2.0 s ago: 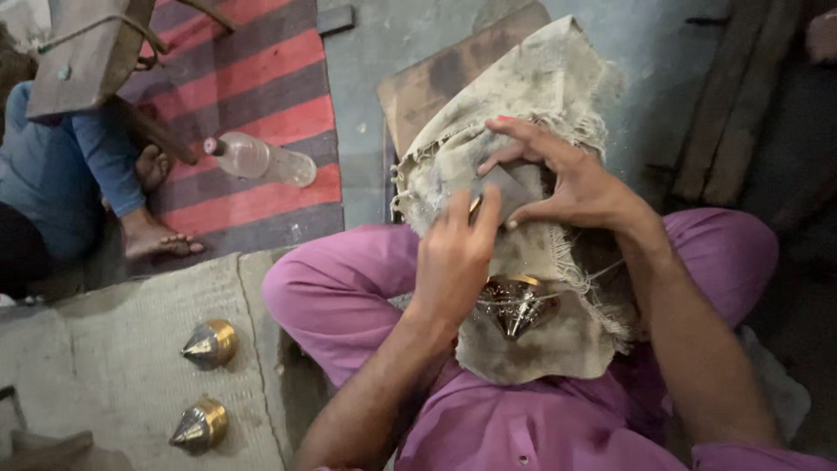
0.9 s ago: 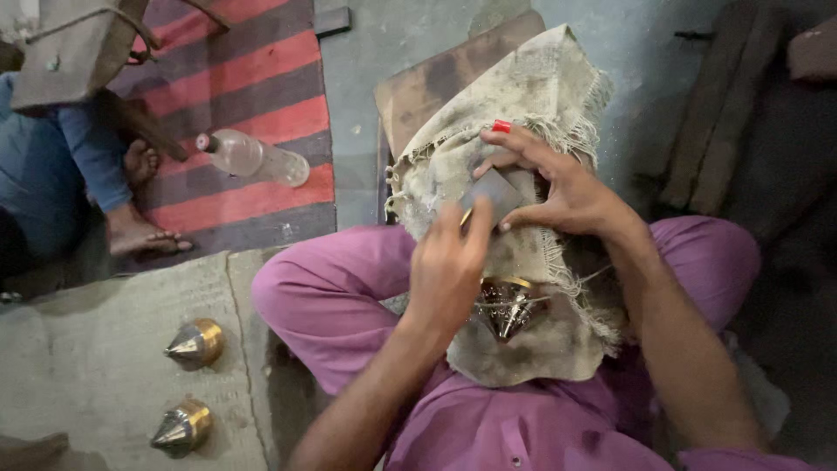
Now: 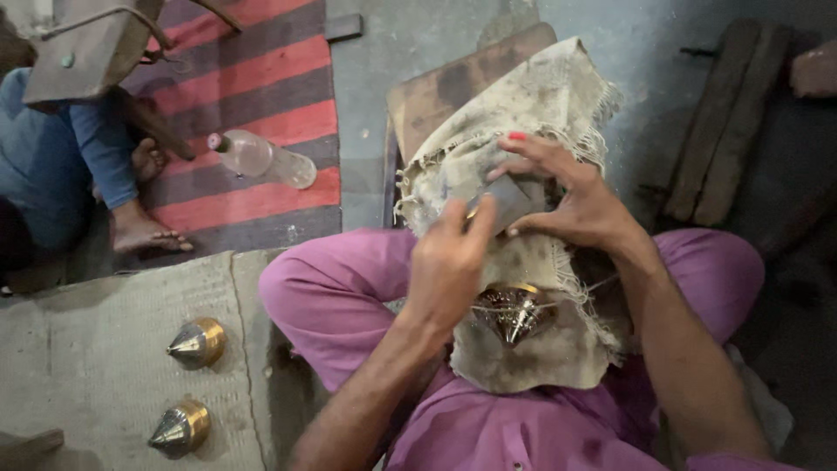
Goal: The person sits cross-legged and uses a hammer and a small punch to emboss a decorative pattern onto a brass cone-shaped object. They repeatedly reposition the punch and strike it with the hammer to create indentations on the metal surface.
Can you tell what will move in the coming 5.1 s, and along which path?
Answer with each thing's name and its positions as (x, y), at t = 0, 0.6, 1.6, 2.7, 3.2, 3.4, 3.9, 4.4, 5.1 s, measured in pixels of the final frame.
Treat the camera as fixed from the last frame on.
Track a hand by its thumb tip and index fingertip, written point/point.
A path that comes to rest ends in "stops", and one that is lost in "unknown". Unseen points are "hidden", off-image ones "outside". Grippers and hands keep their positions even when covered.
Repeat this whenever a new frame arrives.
dark wooden mallet stick: hidden hidden hidden (348, 427) (348, 427) (348, 427) (368, 379) (335, 320) (327, 304)
small metal punch: (471, 212) (429, 260) (475, 418) (538, 430) (489, 431) (513, 401) (515, 280) (474, 281) (466, 289)
grey sharpening stone: (507, 200) (492, 99) (454, 144) (454, 144) (454, 144) (454, 144) hidden hidden hidden
left hand: (469, 236)/(479, 199) (423, 278)/(427, 256) (456, 405)/(460, 383) (472, 376)/(473, 362) (444, 464)/(457, 446) (419, 424)/(422, 409) (391, 413)/(371, 368) (404, 349)/(392, 309) (372, 319)/(355, 266)
right hand: (508, 232)/(505, 139) (511, 120)/(504, 23) (497, 390)/(470, 388) (514, 430)/(506, 411) (514, 410)/(489, 411) (509, 401)/(495, 402) (509, 294)/(503, 280) (470, 298)/(464, 274) (467, 300)/(461, 274)

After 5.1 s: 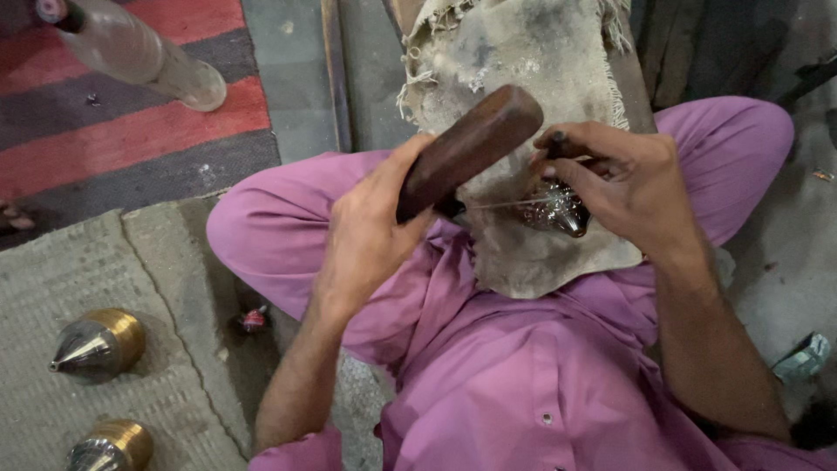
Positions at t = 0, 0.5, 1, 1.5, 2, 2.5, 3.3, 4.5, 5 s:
dark wooden mallet stick: (458, 157) (441, 148) (438, 129) (413, 132) (381, 116) (460, 99) (450, 103) (418, 148) (456, 107)
small metal punch: (553, 150) (553, 150) (552, 149) (569, 143) (584, 138) (575, 140) (572, 142) (610, 141) (604, 141)
left hand: (434, 211)/(424, 131) (409, 155)/(450, 91) (408, 152)/(439, 74) (382, 146)/(415, 74) (485, 155)/(454, 120) (427, 149)/(422, 82) (411, 106)/(470, 45) (433, 195)/(405, 161) (444, 164)/(434, 100)
right hand: (553, 165)/(547, 133) (550, 165)/(545, 143) (543, 166)/(547, 145) (554, 156)/(554, 128) (576, 148)/(575, 121) (563, 155)/(568, 123) (561, 158)/(566, 136) (601, 145)/(607, 125) (591, 149)/(598, 130)

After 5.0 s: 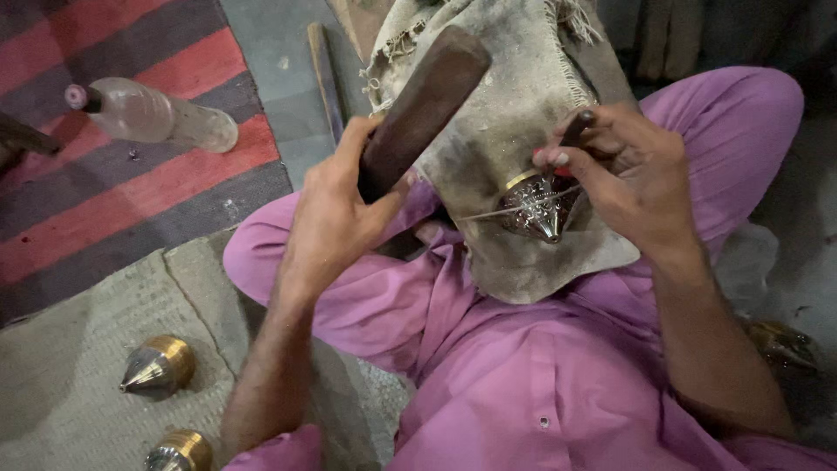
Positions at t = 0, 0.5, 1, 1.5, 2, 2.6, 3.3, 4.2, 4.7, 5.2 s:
dark wooden mallet stick: (412, 128) (456, 81) (417, 88) (398, 133) (407, 239) (415, 239) (415, 239) (429, 209) (401, 180) (413, 127)
small metal punch: (568, 140) (565, 139) (563, 133) (633, 121) hidden hidden (655, 139) (576, 141) (538, 147) (528, 148)
engraved brass cone: (536, 205) (536, 205) (536, 205) (536, 205) (536, 205) (556, 194) (555, 192) (541, 203) stops
left hand: (405, 185)/(384, 127) (416, 142)/(445, 37) (400, 85)/(463, 15) (387, 194)/(374, 124) (517, 245)/(493, 165) (576, 230)/(552, 164) (584, 222)/(528, 153) (448, 227)/(408, 178) (417, 230)/(390, 195) (396, 179)/(387, 102)
right hand: (556, 149)/(560, 129) (552, 154)/(553, 129) (554, 152)/(553, 123) (607, 134)/(611, 122) (704, 448)/(693, 445) (682, 448)/(653, 436) (649, 163)/(641, 145) (561, 160)/(559, 131) (531, 160)/(524, 141) (522, 164)/(522, 140)

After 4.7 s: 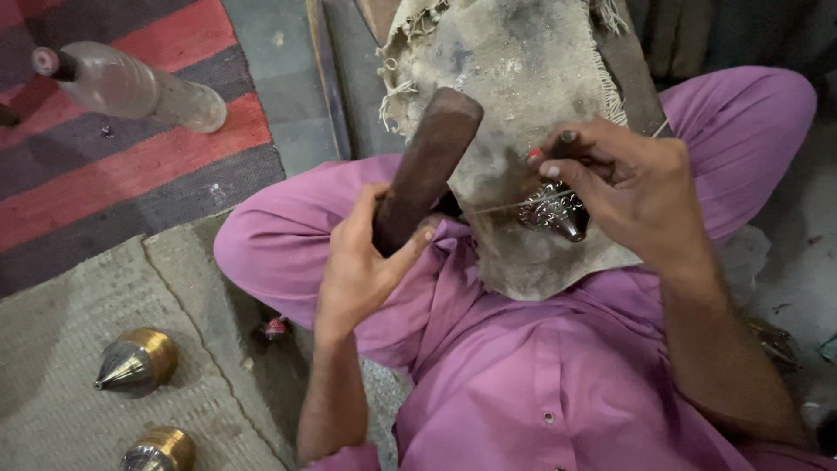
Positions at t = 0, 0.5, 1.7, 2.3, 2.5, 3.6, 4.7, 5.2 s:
dark wooden mallet stick: (418, 177) (445, 123) (415, 130) (430, 136) (433, 125) (449, 110) (475, 100) (420, 117)
small metal punch: (562, 148) (553, 148) (568, 141) (580, 136) (584, 130) (590, 134) (584, 132) (695, 112)
left hand: (431, 230)/(403, 192) (416, 177)/(415, 93) (389, 154)/(413, 76) (396, 176)/(405, 97) (408, 173)/(402, 101) (402, 134)/(438, 55) (425, 126)/(472, 42) (412, 181)/(391, 108)
right hand: (554, 161)/(548, 141) (546, 165)/(548, 140) (553, 152)/(556, 139) (563, 150)/(563, 133) (571, 146)/(571, 129) (571, 146)/(574, 135) (577, 150)/(576, 130) (673, 110)/(674, 104)

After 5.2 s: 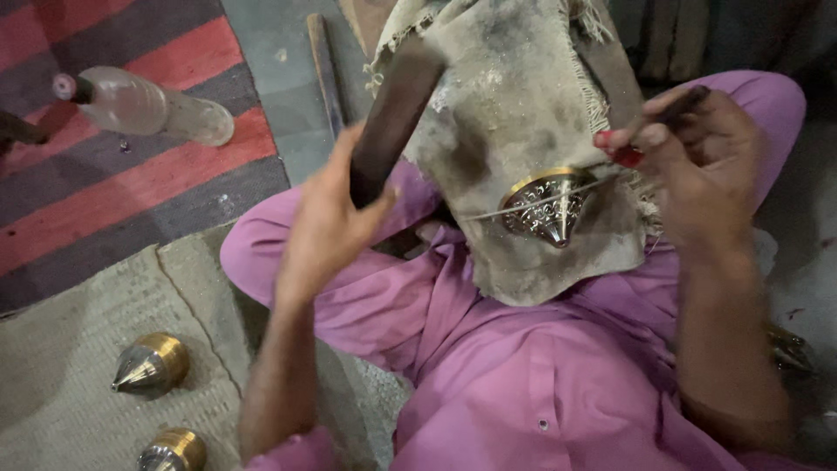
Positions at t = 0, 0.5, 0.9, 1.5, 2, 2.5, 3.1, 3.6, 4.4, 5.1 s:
dark wooden mallet stick: (390, 131) (464, 270) (426, 328) (426, 328) (426, 328) (426, 328) (426, 328) (426, 328) (433, 183) (386, 188)
small metal punch: (664, 118) (641, 153) (649, 160) (662, 167) (664, 169) (661, 177) (633, 181) (694, 153) (536, 148) hidden
thin white string: (541, 200) (541, 200) (537, 195) (542, 183) (554, 183) (579, 184) (572, 187) (542, 198) stops
left hand: (393, 190)/(369, 121) (462, 306)/(451, 247) (489, 221)/(479, 205) (476, 182)/(469, 175) (515, 228)/(503, 202) (570, 250)/(571, 175) (566, 240)/(512, 167) (557, 262)/(495, 184) (432, 233)/(404, 160) (393, 238)/(370, 164)
right hand: (642, 116)/(643, 110) (625, 157)/(631, 146) (633, 170)/(634, 151) (642, 163)/(645, 160) (644, 167)/(650, 165) (644, 181)/(647, 169) (624, 202)/(620, 177) (669, 168)/(671, 151) (532, 162)/(525, 141) (655, 168)/(639, 176)

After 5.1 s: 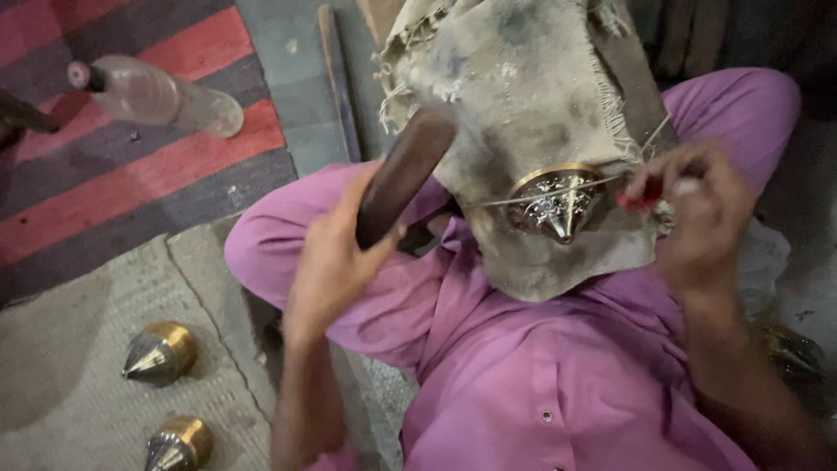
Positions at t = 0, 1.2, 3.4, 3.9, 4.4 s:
dark wooden mallet stick: (399, 181) (445, 224) (425, 254) stops
engraved brass cone: (557, 201) (827, 346) hidden hidden hidden
plain brass cone: hidden hidden (107, 390) (311, 222) (578, 206)
thin white string: (549, 194) (549, 194) (549, 194) (558, 186) (620, 167)
left hand: (404, 232)/(382, 157) (454, 254)/(429, 203) (81, 347)/(44, 386) (326, 240)/(284, 196) (603, 235)/(575, 198)
right hand: (671, 165)/(654, 172) outside unknown

